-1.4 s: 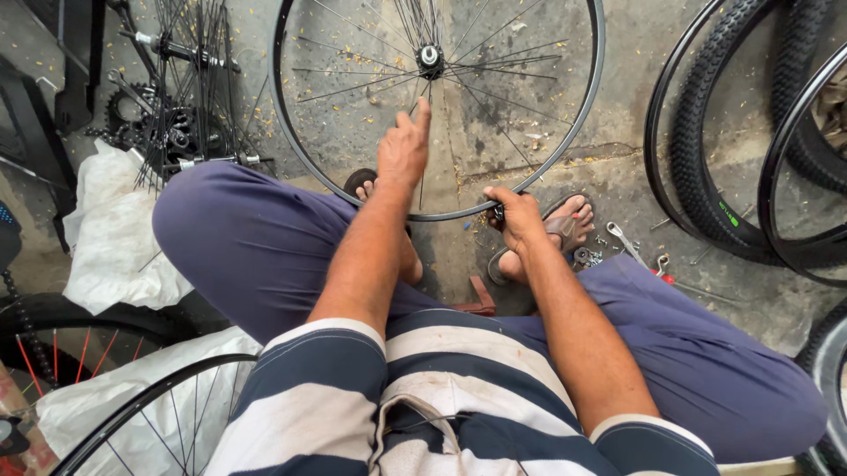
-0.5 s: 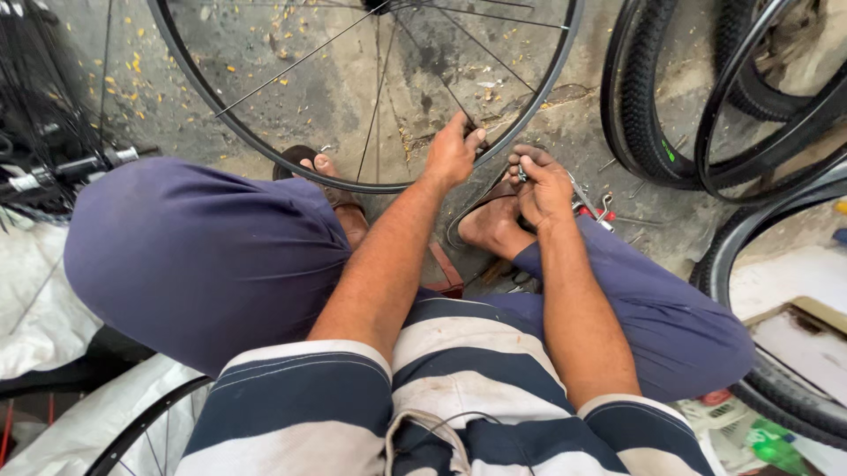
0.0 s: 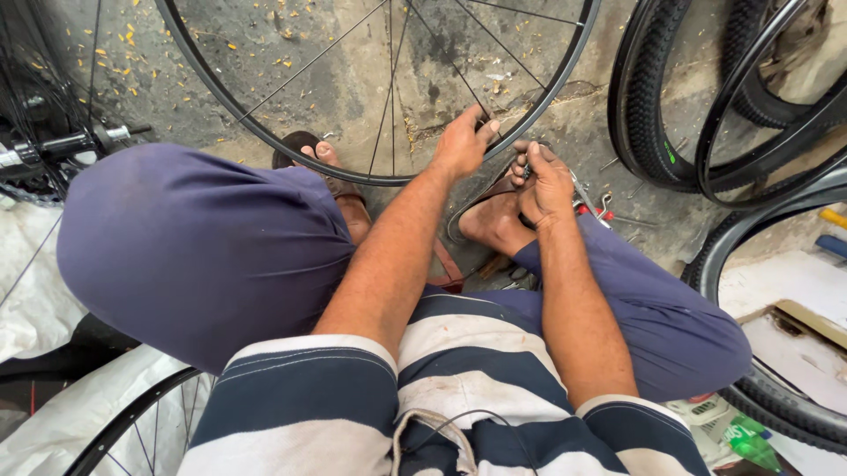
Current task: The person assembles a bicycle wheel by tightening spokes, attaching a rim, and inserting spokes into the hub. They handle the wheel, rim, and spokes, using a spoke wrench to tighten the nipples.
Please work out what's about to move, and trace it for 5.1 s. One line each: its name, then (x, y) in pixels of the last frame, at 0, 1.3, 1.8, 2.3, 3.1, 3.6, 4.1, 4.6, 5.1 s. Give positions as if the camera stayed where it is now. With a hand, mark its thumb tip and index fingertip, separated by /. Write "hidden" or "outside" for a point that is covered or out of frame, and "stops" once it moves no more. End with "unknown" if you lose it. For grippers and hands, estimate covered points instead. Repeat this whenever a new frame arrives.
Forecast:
black spoked bicycle wheel: (384, 26) (372, 10) (372, 14) (370, 16) (370, 17) (371, 22) (371, 28) outside (400, 22)
handful of silver spoke nipples: (527, 171) (512, 164) (509, 162) (506, 161) (506, 162) (503, 160) (500, 164) (498, 150) (511, 155)
left hand: (500, 120)/(493, 114) (502, 104)/(493, 112) (502, 104)/(494, 112) (503, 104)/(493, 113) (504, 105)/(493, 114) (505, 106)/(494, 112) (504, 101)/(494, 109) (457, 95)/(454, 76) (470, 131)/(454, 131)
right hand: (533, 144)/(520, 146) (511, 124)/(508, 134) (508, 129)/(505, 129) (515, 120)/(501, 138) (516, 114)/(507, 131) (529, 120)/(510, 136) (541, 122)/(536, 130) (507, 121)/(498, 126) (558, 120)/(516, 132)

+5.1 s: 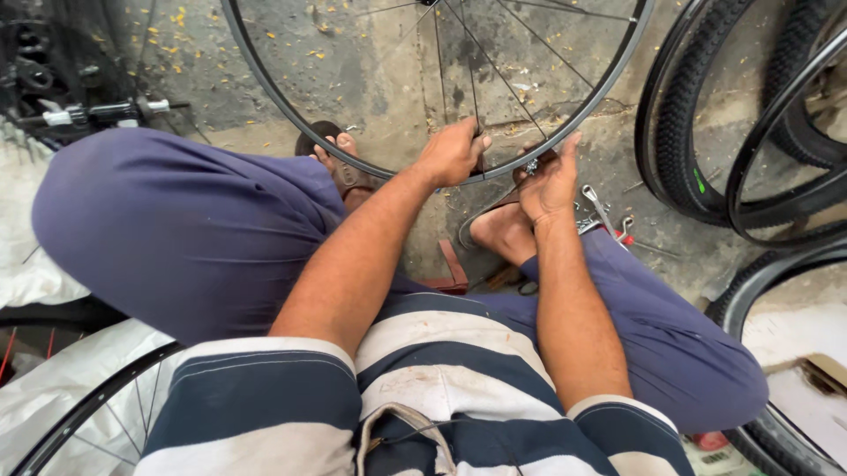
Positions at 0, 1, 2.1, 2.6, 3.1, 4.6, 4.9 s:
black spoked bicycle wheel: (434, 26) (429, 51) (424, 18) (421, 19) (421, 18) outside outside
handful of silver spoke nipples: (532, 167) (554, 189) (524, 183) (525, 181) (522, 181) (530, 169) (539, 164)
left hand: (492, 139)/(477, 138) (534, 143)/(519, 144) (539, 117)/(530, 129) (536, 118)/(528, 130) (536, 120)/(525, 131) outside outside
right hand: (583, 135)/(539, 145) (558, 168)/(556, 159) (534, 153)/(524, 156) (544, 141)/(531, 146) (545, 140)/(529, 150) (530, 137)/(532, 138) (542, 127)/(544, 134)

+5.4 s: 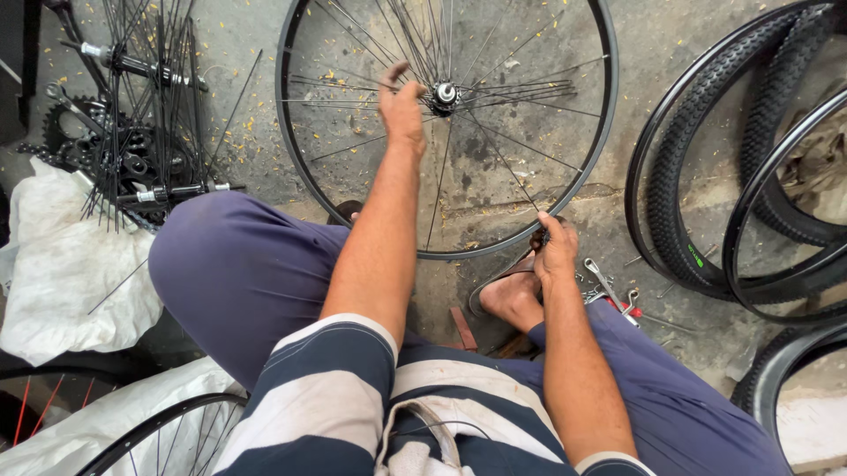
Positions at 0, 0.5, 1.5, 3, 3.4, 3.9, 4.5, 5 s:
black spoked bicycle wheel: (445, 98) (451, 83) (435, 127) (443, 104) stops
handful of silver spoke nipples: (541, 238) (539, 233) (572, 249) (535, 250) (534, 247) stops
left hand: (420, 66)/(401, 36) (403, 168)/(388, 166) (538, 206)/(532, 206) (539, 196)/(529, 204) (540, 195)/(531, 203) (537, 196)/(525, 205) (537, 193)/(531, 202) (537, 185)/(530, 198)
right hand: (542, 205)/(547, 211) (539, 201)/(541, 209) (580, 227)/(573, 217) (533, 220)/(533, 214) (550, 210)/(532, 216) (550, 208)/(526, 229) (548, 206)/(533, 212) (561, 211)/(536, 214)

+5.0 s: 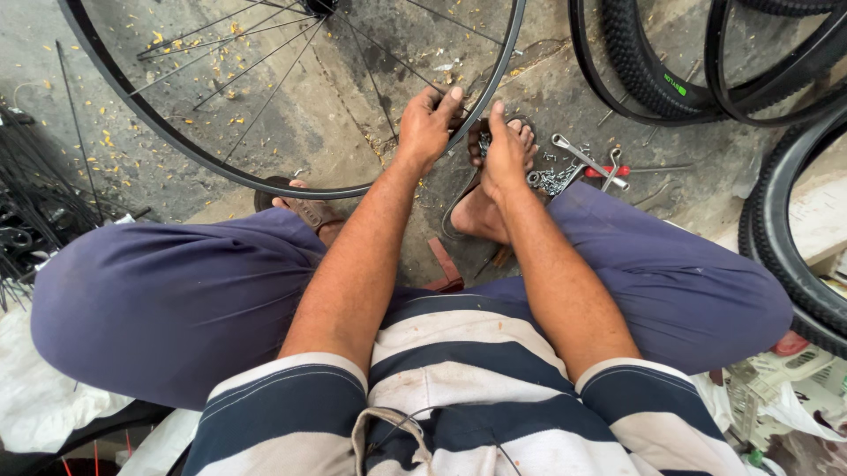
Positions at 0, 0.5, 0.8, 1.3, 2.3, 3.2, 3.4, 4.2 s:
black spoked bicycle wheel: (315, 26) (320, 37) (340, 52) (356, 51) (331, 45) (322, 41) stops
handful of silver spoke nipples: (484, 143) (490, 139) (503, 130) (527, 140) hidden (489, 164) (485, 157) (484, 159)
left hand: (465, 76)/(465, 93) (441, 81)/(421, 68) (456, 132)/(445, 126) (486, 109)/(475, 112) (484, 98)/(478, 107) (482, 97)/(472, 110) stops
right hand: (506, 94)/(481, 107) (487, 99)/(484, 95) (502, 93)/(496, 89) (527, 102)/(523, 109) (496, 134)/(499, 123) (479, 126)/(478, 125) (502, 119)/(498, 119) (500, 110)/(487, 134)

